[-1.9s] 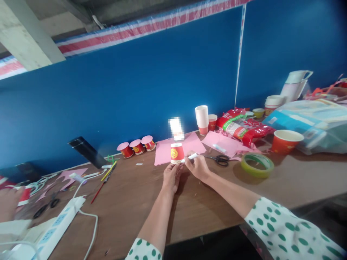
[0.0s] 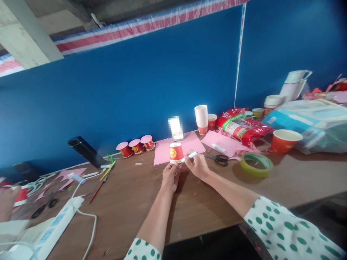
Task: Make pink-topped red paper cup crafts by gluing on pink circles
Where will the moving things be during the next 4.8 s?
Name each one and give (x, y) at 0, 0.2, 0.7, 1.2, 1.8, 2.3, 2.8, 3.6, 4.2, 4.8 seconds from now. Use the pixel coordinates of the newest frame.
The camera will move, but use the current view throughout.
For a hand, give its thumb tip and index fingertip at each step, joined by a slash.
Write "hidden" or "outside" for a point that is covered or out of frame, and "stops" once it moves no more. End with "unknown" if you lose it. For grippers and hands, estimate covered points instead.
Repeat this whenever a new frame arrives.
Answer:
right hand: (186, 156)/(187, 159) (186, 156)/(186, 159) (185, 157)/(186, 159) (186, 156)/(186, 159) (187, 155)/(187, 158) (187, 155)/(187, 158) (186, 155)/(187, 159) (187, 154)/(187, 158) (184, 154)/(183, 147) (185, 152)/(189, 146)

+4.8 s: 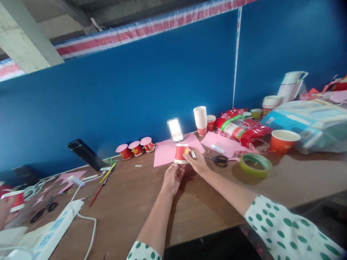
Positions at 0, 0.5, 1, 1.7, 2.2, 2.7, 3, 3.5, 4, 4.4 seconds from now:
red paper cup with gold emblem: (182, 153) (174, 152) (170, 154) (176, 153) stops
left hand: (179, 163)/(179, 163) (172, 163)/(172, 162) (170, 165)/(169, 164) (173, 163)/(174, 164) (175, 163)/(176, 163) stops
right hand: (185, 154)/(188, 148) (190, 150)/(192, 144) (191, 151)/(190, 146) (194, 149)/(191, 144) (184, 158)/(181, 159) (185, 158)/(182, 161) stops

